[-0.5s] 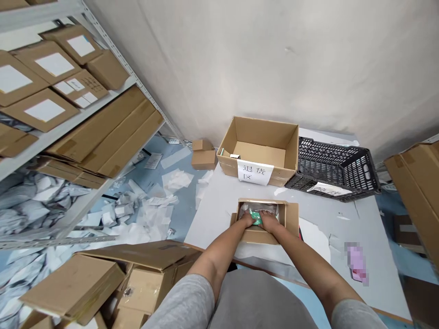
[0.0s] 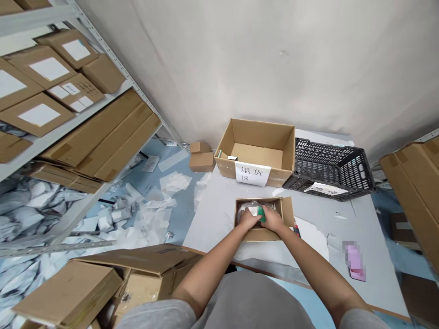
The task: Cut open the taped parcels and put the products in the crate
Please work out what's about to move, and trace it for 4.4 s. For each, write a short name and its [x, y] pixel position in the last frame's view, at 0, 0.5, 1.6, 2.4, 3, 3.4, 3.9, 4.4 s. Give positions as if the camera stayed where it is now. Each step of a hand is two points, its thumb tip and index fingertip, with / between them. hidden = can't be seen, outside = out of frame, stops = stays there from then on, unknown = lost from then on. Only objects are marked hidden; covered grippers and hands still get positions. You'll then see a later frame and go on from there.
green and pink product box: [258, 214] [262, 215] [264, 196] [265, 194] [269, 195] [267, 191] [266, 199] [267, 204]
right hand: [263, 223]/[260, 210] [266, 222]/[263, 207] [264, 204]/[269, 189] [270, 191]/[266, 187] [274, 192]/[268, 186] [269, 193]/[269, 188] [265, 207]/[274, 191] [263, 213]/[267, 192]

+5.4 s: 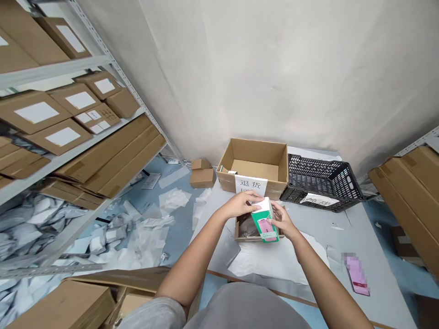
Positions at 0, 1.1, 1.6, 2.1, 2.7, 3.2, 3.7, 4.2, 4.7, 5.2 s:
green and pink product box: [265, 220] [270, 227] [268, 229] [261, 224] [264, 224] [265, 226] stops
left hand: [263, 209]/[267, 201] [259, 215]/[264, 207] [258, 207]/[264, 204] [259, 192]/[257, 199] [265, 194]/[262, 200] [270, 229]/[275, 210] [267, 214]/[276, 207] [264, 211]/[273, 202] [262, 209]/[272, 202] [260, 211]/[264, 199]
right hand: [266, 220]/[265, 203] [269, 217]/[261, 202] [269, 220]/[262, 204] [268, 234]/[265, 214] [267, 237]/[267, 218] [268, 229]/[273, 207] [267, 222]/[273, 202] [267, 219]/[268, 205] [266, 219]/[266, 206] [270, 212]/[271, 200]

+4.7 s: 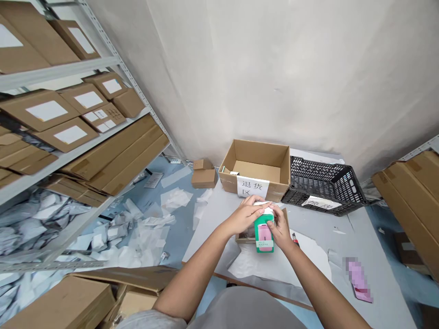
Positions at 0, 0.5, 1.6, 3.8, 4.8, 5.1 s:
open cardboard parcel with plastic padding: [249, 236] [249, 236] [249, 236] [259, 222] [331, 234] outside
green and pink product box: [265, 230] [265, 230] [242, 160] [246, 175] stops
left hand: [264, 210]/[273, 203] [261, 212]/[266, 201] [242, 166]/[243, 150] [242, 222]/[242, 222] [289, 227]/[288, 221] [376, 234]/[372, 224]
right hand: [268, 221]/[268, 207] [271, 214]/[273, 201] [244, 163]/[246, 149] [278, 221]/[278, 223] [351, 245]/[345, 242] outside

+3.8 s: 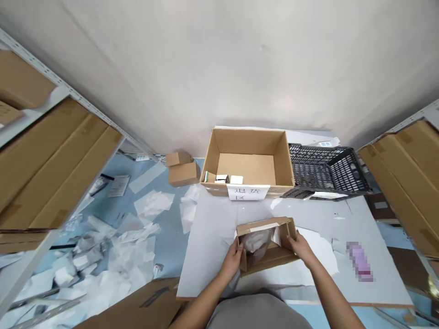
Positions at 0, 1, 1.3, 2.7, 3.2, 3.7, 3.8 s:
open cardboard parcel with plastic padding: [266, 245] [364, 259] outside hidden hidden hidden hidden
left hand: [244, 243]/[242, 237] [305, 248]/[299, 234] [404, 242]/[395, 228] outside unknown
right hand: [286, 233]/[284, 231] [377, 258]/[359, 244] outside outside outside outside outside

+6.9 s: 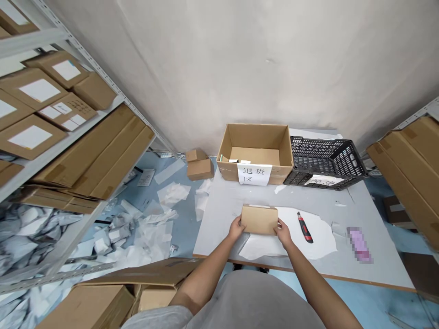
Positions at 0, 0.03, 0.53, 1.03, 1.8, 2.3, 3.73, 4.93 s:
small taped cardboard parcel: [259, 219] [259, 218] [259, 222] [259, 223] [258, 220] [255, 210] [260, 224] [259, 219]
right hand: [274, 225]/[273, 218] [275, 224]/[273, 217] [274, 219]/[271, 222] [276, 221]/[273, 220] [274, 213]/[271, 220] [265, 211]/[262, 207] [263, 226]/[262, 219] [264, 222]/[265, 212]

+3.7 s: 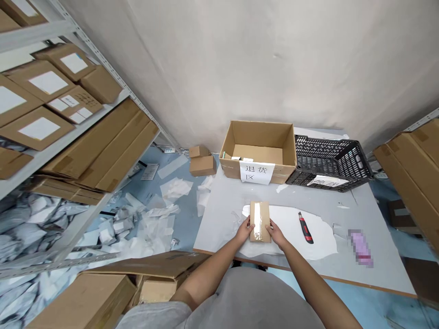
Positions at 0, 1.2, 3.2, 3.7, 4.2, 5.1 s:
red and black utility knife: [305, 228] [305, 228] [270, 213] [263, 207] [263, 213] [262, 224]
left hand: [257, 224]/[254, 214] [253, 218]/[250, 210] [253, 204]/[250, 198] stops
right hand: [264, 224]/[262, 218] [265, 221]/[266, 211] [268, 214]/[267, 217] [263, 210]/[263, 210] unknown

